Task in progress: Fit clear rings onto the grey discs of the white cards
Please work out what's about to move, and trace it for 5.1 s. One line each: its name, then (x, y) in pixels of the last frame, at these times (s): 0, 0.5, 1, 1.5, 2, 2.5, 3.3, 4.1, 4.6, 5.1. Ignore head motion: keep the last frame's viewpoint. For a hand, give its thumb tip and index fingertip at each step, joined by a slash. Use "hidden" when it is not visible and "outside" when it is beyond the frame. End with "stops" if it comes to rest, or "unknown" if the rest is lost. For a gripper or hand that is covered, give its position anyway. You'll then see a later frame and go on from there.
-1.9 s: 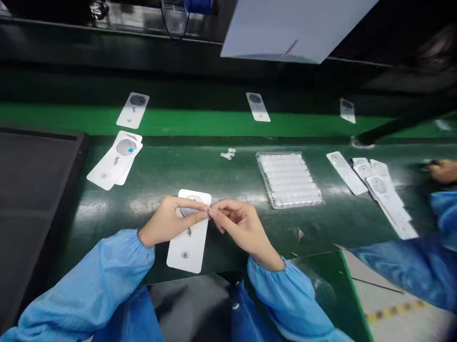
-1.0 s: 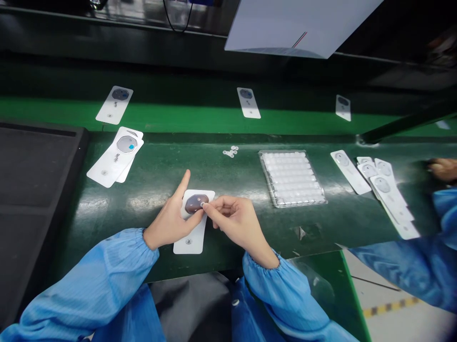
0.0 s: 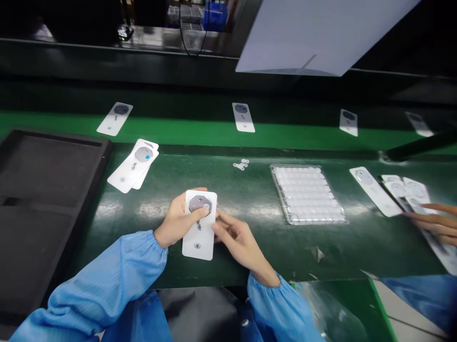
white card with grey disc: (199, 225) (200, 227) (199, 227) (192, 232) (142, 90) stops
white card with grey disc: (115, 119) (115, 119) (115, 119) (115, 119) (61, 108) (113, 144) (195, 200) (198, 207) stops
clear film with blue tab: hidden hidden hidden hidden hidden hidden hidden (203, 189) (215, 191) hidden
left hand: (215, 210)/(207, 191) (214, 206)/(205, 191) (212, 204)/(204, 191) (208, 201)/(197, 188) (98, 97)/(89, 88) unknown
right hand: (213, 226)/(202, 219) (207, 235)/(207, 251) (208, 235)/(208, 250) (202, 245)/(199, 246) (165, 134)/(169, 134) (205, 165)/(198, 161) (197, 208)/(201, 219) (210, 189)/(203, 189) (230, 194)/(224, 196) (347, 255)/(343, 245)

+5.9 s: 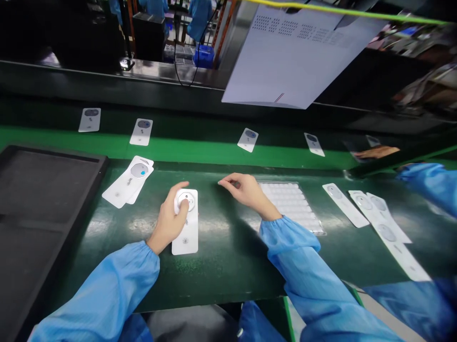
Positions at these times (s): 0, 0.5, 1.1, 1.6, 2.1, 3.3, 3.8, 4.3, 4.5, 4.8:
white card with grey disc: (186, 221) (189, 226) (189, 226) (189, 226) (191, 223) (179, 220) (134, 125) stops
white card with grey disc: (141, 132) (141, 132) (141, 132) (141, 132) (141, 132) (141, 132) (141, 132) (195, 177) (211, 190) (205, 209)
small clear ring: (219, 182) (203, 205) (204, 210) (201, 205) (198, 206) hidden hidden hidden hidden hidden
clear film with blue tab: hidden hidden hidden hidden hidden hidden hidden hidden (223, 175) (210, 189)
left hand: (190, 202)/(188, 187) (202, 208)/(202, 208) (204, 214)/(205, 214) (200, 208)/(200, 208) (196, 216)/(188, 201) (194, 203)/(187, 202) unknown
right hand: (220, 183)/(219, 187) (203, 207)/(203, 210) (205, 207)/(206, 215) (199, 204)/(202, 209) (198, 206)/(200, 211) (204, 206)/(190, 213) (208, 198)/(193, 207) (207, 194)/(193, 201) (219, 189)/(207, 183) (208, 203)/(197, 198)

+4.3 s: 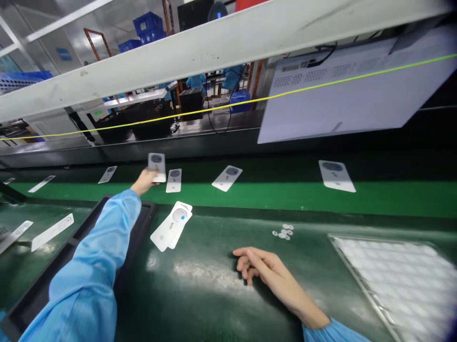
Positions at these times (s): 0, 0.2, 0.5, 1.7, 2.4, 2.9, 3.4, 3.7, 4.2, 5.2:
white card with grey disc: (227, 231) (252, 245) (249, 270) (230, 278) (232, 273) (237, 275) (232, 274) (232, 275) (235, 287) (235, 287)
small clear ring: hidden hidden hidden hidden hidden hidden hidden (259, 209) (249, 257) (253, 268)
clear film with blue tab: hidden (264, 227) (250, 244) (238, 253) outside hidden hidden hidden hidden hidden
right hand: (245, 249)/(233, 254) (259, 245)/(248, 235) (247, 261)/(236, 251) (243, 256)/(236, 252) outside (388, 322)/(368, 305) (267, 226)/(268, 216) (257, 201)/(257, 193) (259, 266)/(244, 266) (267, 276)/(248, 268)

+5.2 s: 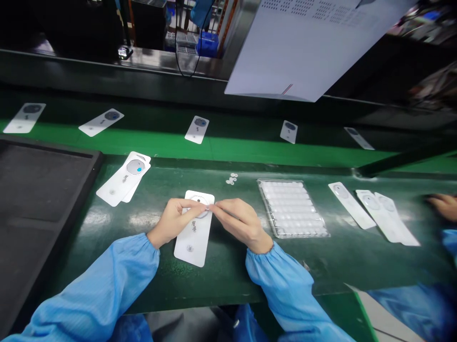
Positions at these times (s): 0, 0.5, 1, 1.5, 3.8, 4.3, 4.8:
white card with grey disc: (194, 228) (194, 228) (195, 219) (196, 219) (179, 109) stops
white card with grey disc: (101, 123) (101, 123) (101, 123) (101, 123) hidden (129, 179) (147, 191)
small stack of white cards: (124, 179) (124, 179) (124, 179) (124, 179) (124, 179) (124, 179) (140, 186)
left hand: (207, 207)/(209, 212) (207, 207)/(209, 208) (207, 213)/(206, 191) (208, 212)/(189, 175) unknown
right hand: (218, 212)/(206, 209) (211, 204)/(209, 206) (211, 204)/(211, 209) (208, 205)/(208, 211) (175, 174)/(176, 184) (174, 182)/(172, 192) (176, 188)/(174, 197)

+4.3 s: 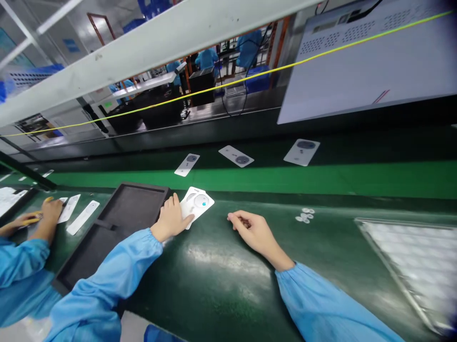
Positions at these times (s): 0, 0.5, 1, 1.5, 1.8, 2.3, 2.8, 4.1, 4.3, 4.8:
white card with grey disc: (191, 209) (204, 218) (133, 205) (140, 206) (146, 207) stops
white card with grey disc: (187, 164) (187, 164) (187, 164) (175, 156) (258, 203) (242, 243) (247, 251) (246, 246) (288, 263) outside
small stack of white cards: (191, 204) (198, 213) (132, 205) (134, 203) stops
clear film with blue tab: hidden hidden hidden hidden (260, 184) (257, 206) (253, 232) hidden hidden hidden
left hand: (195, 218)/(180, 198) (204, 226)/(186, 210) (146, 194)/(127, 184) (181, 157)/(179, 157) (252, 215)/(247, 204) (248, 226)/(249, 225) (255, 236)/(254, 238) (269, 232)/(254, 220) (322, 247)/(303, 232) outside
right hand: (228, 214)/(228, 223) (231, 219)/(230, 228) (231, 215)/(230, 226) (234, 210)/(233, 222) (255, 203)/(244, 203) (258, 239)/(259, 255) (262, 236)/(252, 229) unknown

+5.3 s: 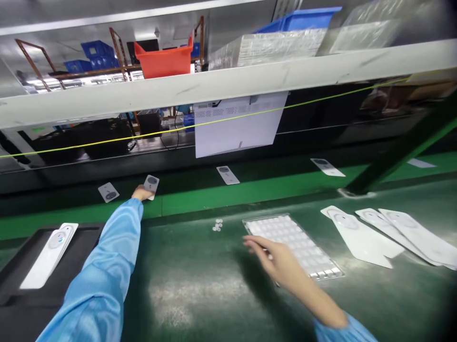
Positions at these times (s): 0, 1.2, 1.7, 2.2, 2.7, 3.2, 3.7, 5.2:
white card with grey disc: (151, 186) (170, 285) (173, 281) (175, 280) (174, 281) (171, 279) (171, 279) (173, 275)
small clear ring: hidden hidden hidden hidden (209, 229) (183, 260) (180, 257) (178, 259)
clear film with blue tab: hidden (176, 260) (191, 255) (364, 341) hidden hidden hidden hidden
left hand: (172, 182)/(170, 179) (179, 267)/(176, 247) (170, 254)/(175, 239) (174, 250)/(174, 236) (174, 252)/(172, 235) (182, 263)/(184, 256) (180, 259)/(183, 259) (176, 258)/(170, 232)
right hand: (248, 242)/(242, 241) (181, 260)/(175, 259) (197, 255)/(198, 260) outside (206, 227)/(207, 218) (180, 264)/(184, 268) (175, 258)/(183, 263) (176, 259)/(185, 255)

